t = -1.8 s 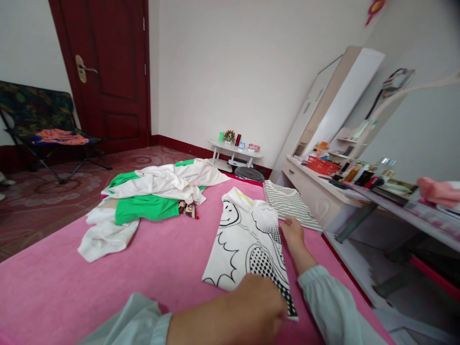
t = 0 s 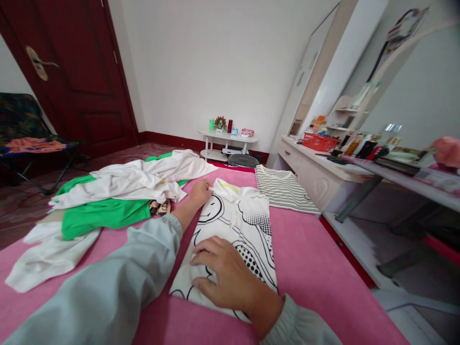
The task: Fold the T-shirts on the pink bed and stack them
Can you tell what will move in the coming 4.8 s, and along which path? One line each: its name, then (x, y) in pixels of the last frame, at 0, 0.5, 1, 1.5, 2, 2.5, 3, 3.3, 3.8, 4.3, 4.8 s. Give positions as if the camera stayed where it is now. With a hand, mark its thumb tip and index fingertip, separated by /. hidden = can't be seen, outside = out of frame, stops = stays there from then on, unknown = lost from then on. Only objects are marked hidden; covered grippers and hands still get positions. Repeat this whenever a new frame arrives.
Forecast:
white T-shirt with black cartoon print: (234, 230) (230, 249) (238, 240) (234, 237) (234, 237) (236, 238) (232, 244) (233, 249) (233, 251) (232, 257) (240, 243)
left hand: (211, 192)/(211, 186) (235, 217)/(242, 215) (270, 239)/(263, 220) (269, 237)/(263, 220) (269, 237)/(264, 220) (269, 238)/(264, 221) (246, 225)/(250, 210) (241, 248)/(233, 222) (204, 232)/(201, 211) (208, 252)/(200, 250) (249, 306)/(268, 304)
right hand: (194, 286)/(189, 268) (245, 230)/(233, 235) (277, 201)/(277, 199) (277, 196)/(274, 198) (274, 195)/(272, 194) (264, 202)/(265, 193) (254, 222)/(260, 206) (253, 238)/(260, 222) (272, 236)/(276, 233) unknown

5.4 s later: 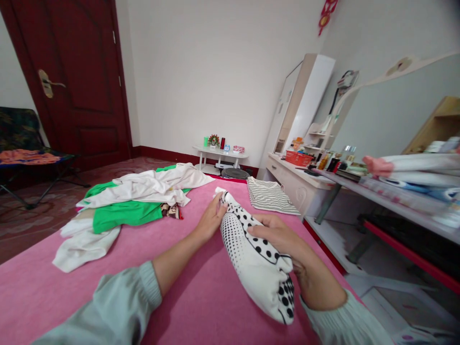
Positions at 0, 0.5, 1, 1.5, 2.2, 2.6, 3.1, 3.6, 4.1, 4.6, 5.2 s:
white T-shirt with black cartoon print: (252, 251) (263, 213) (268, 193) (273, 179) (269, 186) (267, 190) (270, 192) (268, 192) (273, 194) (270, 195) (272, 197)
left hand: (225, 204)/(222, 193) (224, 220)/(219, 205) (223, 219)/(220, 205) (223, 218)/(219, 205) (222, 219)/(220, 206) (222, 218)/(220, 206) (222, 218)/(220, 206) (223, 218)/(220, 206) stops

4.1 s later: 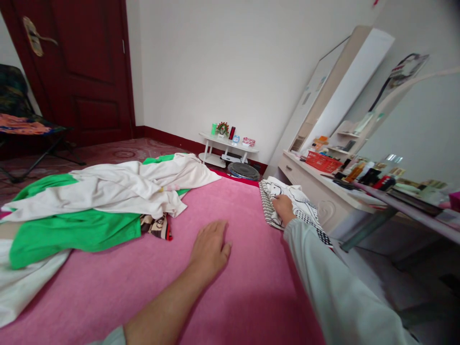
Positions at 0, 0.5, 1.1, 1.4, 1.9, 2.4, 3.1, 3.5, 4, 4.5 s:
plain white T-shirt: (126, 187) (126, 187) (126, 187) (126, 187) (126, 187) (136, 184) (192, 228) (200, 226) (203, 218) (204, 218)
left hand: (228, 242)/(227, 222) (228, 243)/(227, 223) (229, 244)/(228, 226) (237, 261)/(232, 238) (220, 271)/(220, 242) (134, 199)/(140, 175) (266, 336)/(274, 334) (182, 233)/(188, 218) (143, 224)/(161, 208) (146, 231)/(162, 210)
right hand: (274, 199)/(274, 199) (285, 205)/(292, 200) (277, 235)/(283, 225) (252, 252)/(260, 239) (252, 258)/(251, 246) (253, 256)/(251, 246) (290, 253)/(279, 247) (238, 267)/(246, 242) (301, 254)/(300, 248) (263, 255)/(275, 236)

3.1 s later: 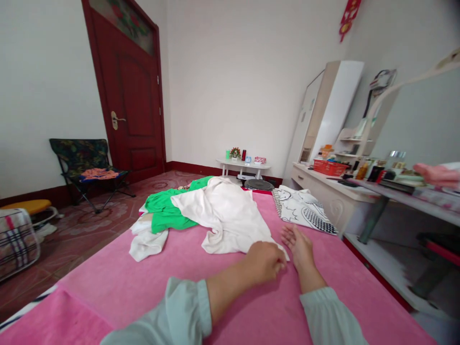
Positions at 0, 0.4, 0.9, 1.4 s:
left hand: (278, 261)/(283, 263) (224, 216)/(225, 209) (201, 215)/(208, 207) (203, 219)/(209, 208)
right hand: (291, 225)/(286, 226) (259, 237)/(263, 226) (301, 228)/(302, 226) (275, 230)/(283, 220)

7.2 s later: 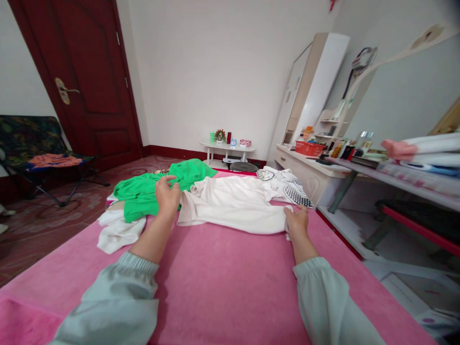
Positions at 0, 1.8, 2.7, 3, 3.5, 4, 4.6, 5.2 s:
plain white T-shirt: (234, 202) (232, 239) (232, 234) (233, 232) (235, 232) (228, 234) (236, 229) (234, 241)
left hand: (177, 183)/(176, 177) (147, 249)/(153, 254) (240, 214)/(237, 204) (240, 214)/(237, 204) (239, 214)/(237, 204) (205, 189)/(205, 178) (246, 243)/(242, 244) (236, 204)/(228, 199)
right hand: (285, 207)/(297, 204) (317, 285)/(307, 276) (263, 193)/(269, 183) (280, 185)/(276, 181) (242, 198)/(244, 194) (244, 200)/(244, 196) (257, 189)/(257, 189) (255, 189)/(254, 190)

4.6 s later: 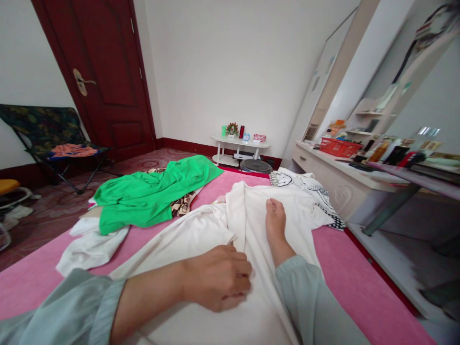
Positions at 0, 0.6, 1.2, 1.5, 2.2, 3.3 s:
plain white T-shirt: (234, 264) (233, 267) (237, 267) (234, 260) (235, 255) (236, 238)
left hand: (246, 290)/(240, 289) (239, 218)/(231, 208) (246, 242)/(253, 239) (243, 256)/(255, 254) (248, 247)/(254, 246) (199, 150)/(204, 150)
right hand: (269, 201)/(269, 199) (266, 201)/(265, 200) (279, 200)/(280, 198) unknown

